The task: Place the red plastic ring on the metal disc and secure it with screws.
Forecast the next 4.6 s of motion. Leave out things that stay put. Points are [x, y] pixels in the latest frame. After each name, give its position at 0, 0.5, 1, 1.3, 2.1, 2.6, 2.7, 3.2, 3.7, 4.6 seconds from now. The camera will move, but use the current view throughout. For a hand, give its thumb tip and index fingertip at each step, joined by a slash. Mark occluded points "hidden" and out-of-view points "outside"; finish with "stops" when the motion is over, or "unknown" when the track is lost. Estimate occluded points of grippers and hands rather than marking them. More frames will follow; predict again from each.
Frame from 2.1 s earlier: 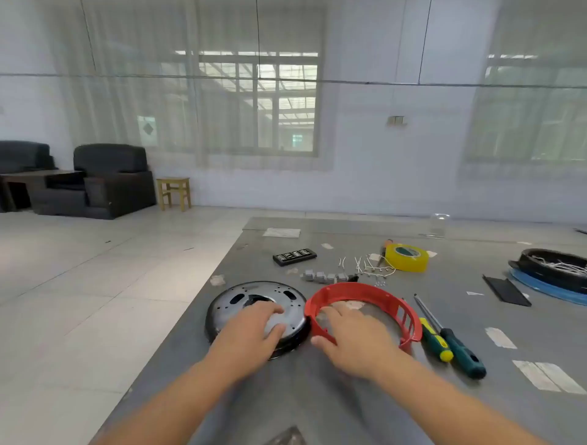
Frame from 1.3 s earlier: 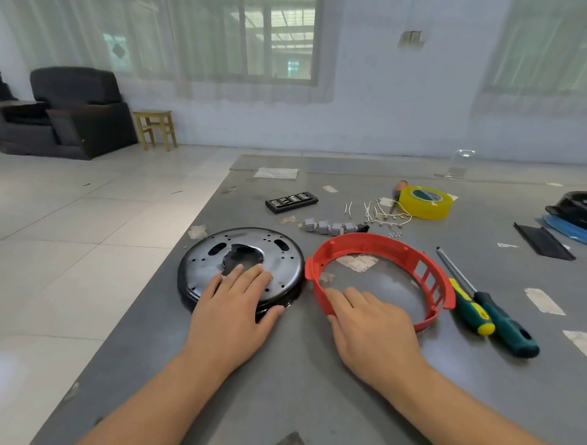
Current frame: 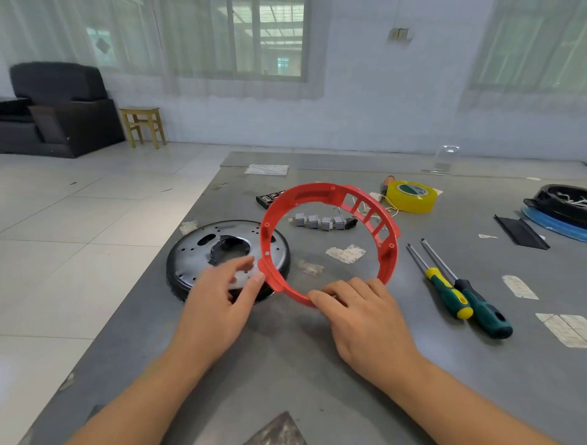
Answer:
red plastic ring: [328, 245] [349, 246] [327, 277] [311, 280] [280, 282] [278, 282] [278, 282] [280, 287] [274, 286] [271, 288]
black-rimmed metal disc: [228, 258] [226, 254] [221, 232] [226, 232] [253, 192] [229, 212] [238, 219] [287, 208] [283, 228] [273, 239]
left hand: [263, 272]/[259, 259] [250, 293]/[235, 258] [247, 275]/[224, 239] [247, 276]/[227, 237] [269, 270]/[242, 210] [238, 232]/[240, 228] [229, 231]/[243, 228] [250, 278]/[242, 274] [285, 295]/[290, 281] [269, 299]/[274, 297]
right hand: [337, 307]/[316, 298] [351, 311]/[326, 298] [300, 330]/[290, 292] [291, 316]/[296, 285] [316, 310]/[317, 276] [298, 274]/[296, 248] [299, 265]/[296, 247] [343, 265]/[340, 259] [331, 278]/[330, 274] [333, 291]/[328, 299]

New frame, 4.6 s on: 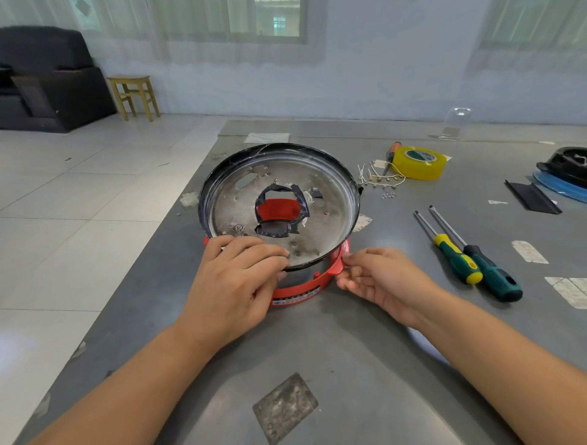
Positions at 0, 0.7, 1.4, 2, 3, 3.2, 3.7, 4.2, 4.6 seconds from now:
red plastic ring: [278, 257] [266, 259] stops
black-rimmed metal disc: [279, 206] [254, 220] [263, 227] [264, 234] stops
left hand: [277, 267]/[282, 266] [242, 270]/[246, 266] [241, 277]/[241, 281] [242, 285]/[242, 289] [241, 288]/[243, 289] [240, 288]/[243, 288] [243, 288]/[245, 286] [274, 290]/[269, 282] [284, 293]/[267, 286]
right hand: [341, 259]/[336, 266] [316, 272]/[314, 281] [303, 268]/[305, 266] [305, 272]/[307, 273] [305, 275]/[304, 272] [304, 275]/[303, 272] [304, 275]/[302, 273] [304, 273]/[304, 271] [306, 272]/[301, 258]

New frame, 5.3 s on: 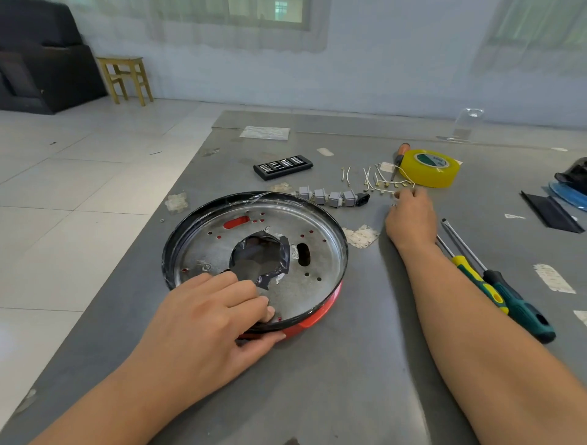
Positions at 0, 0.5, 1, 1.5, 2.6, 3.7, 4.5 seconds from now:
small silver screw: hidden hidden [333, 208] [265, 284] hidden [271, 316] hidden
left hand: [280, 330]/[257, 323] [279, 332]/[256, 321] [280, 334]/[262, 320] [278, 333]/[262, 318] [278, 326]/[247, 315] [277, 328]/[247, 318] [278, 334]/[272, 310]
right hand: [400, 209]/[401, 196] [392, 201]/[393, 198] [339, 194]/[334, 190] [273, 273]/[261, 275] [274, 310]/[271, 313] [272, 316]/[273, 308] [434, 270]/[434, 265]

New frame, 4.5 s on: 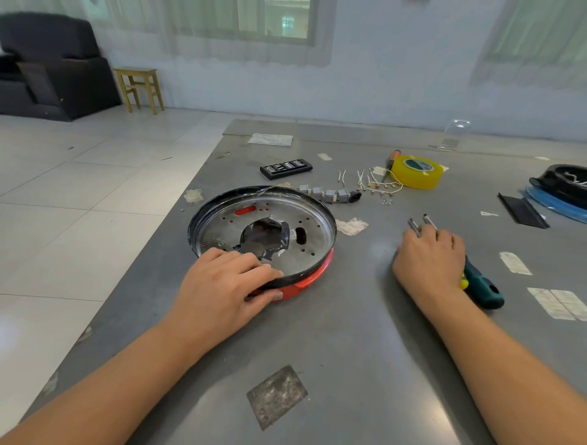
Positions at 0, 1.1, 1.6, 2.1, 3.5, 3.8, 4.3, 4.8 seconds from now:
yellow and green screwdriver: [437, 253] [355, 219] [311, 224] [303, 189] [296, 197] [290, 194] [286, 189] [288, 201]
left hand: [279, 289]/[274, 274] [286, 292]/[276, 277] [248, 222]/[253, 216] [273, 240]/[270, 231] [286, 284]/[274, 276] stops
right hand: [410, 252]/[410, 249] [355, 218]/[353, 192] [323, 226]/[310, 202] [307, 175]/[332, 149] [293, 181]/[309, 132] [284, 186]/[297, 125] [272, 191]/[276, 123] [274, 151]/[287, 152]

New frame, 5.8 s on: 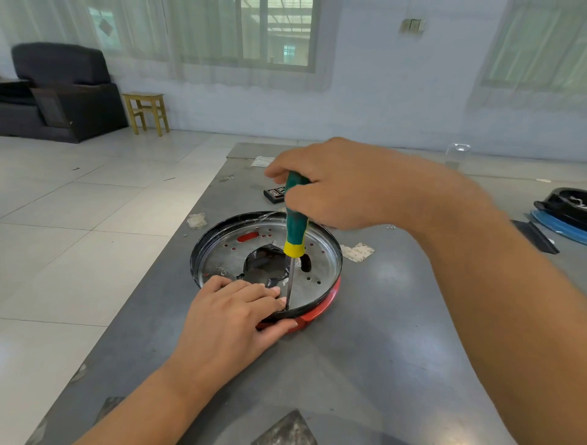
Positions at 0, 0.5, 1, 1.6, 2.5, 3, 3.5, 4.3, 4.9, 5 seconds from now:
yellow and green screwdriver: [295, 240] [299, 247] [308, 252] [303, 251] [296, 251] [291, 248] [294, 252] [287, 254] [290, 253] [294, 252]
right hand: [283, 188]/[262, 186] [288, 199]/[283, 206] [295, 200]/[288, 208] [278, 194]/[303, 211] [290, 200]/[271, 198] [294, 204]/[272, 195] [292, 207]/[269, 197] [256, 197]/[286, 205] [264, 205]/[284, 208] [268, 206]/[288, 208]

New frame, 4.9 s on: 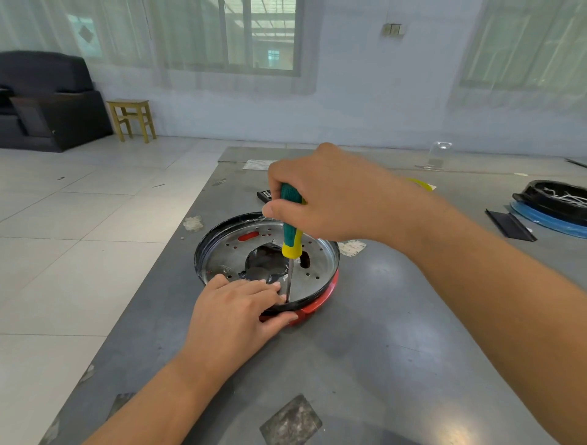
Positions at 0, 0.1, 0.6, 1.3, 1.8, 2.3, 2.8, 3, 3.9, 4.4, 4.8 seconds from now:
red plastic ring: [269, 280] [269, 280] [269, 280] [269, 280] [273, 278] [268, 268] [268, 275] [272, 266] [277, 229] stops
black-rimmed metal disc: [266, 261] [267, 262] [268, 261] [267, 263] [268, 260] [266, 250] [270, 257] [274, 249] [280, 219] stops
yellow and green screwdriver: [292, 243] [295, 242] [382, 203] [363, 264] stops
small silver screw: [287, 302] [288, 302] hidden hidden hidden [225, 282] [217, 279] [218, 267] [220, 217] stops
left hand: [295, 313]/[279, 306] [295, 313]/[280, 304] [294, 312]/[281, 305] [287, 322]/[282, 312] [220, 309]/[246, 303] [207, 277]/[232, 250] [220, 270]/[205, 239] [234, 278]/[228, 243] [269, 266]/[255, 250] [264, 271]/[252, 252] [266, 264]/[252, 247]
right hand: [264, 202]/[283, 204] [269, 202]/[286, 204] [393, 180]/[399, 182] [364, 277]/[365, 258] [326, 243]/[328, 261] [321, 268]/[325, 259] [314, 265]/[328, 267] [315, 281]/[320, 272] [301, 271]/[303, 253] [301, 264]/[300, 294] [305, 261]/[297, 293]

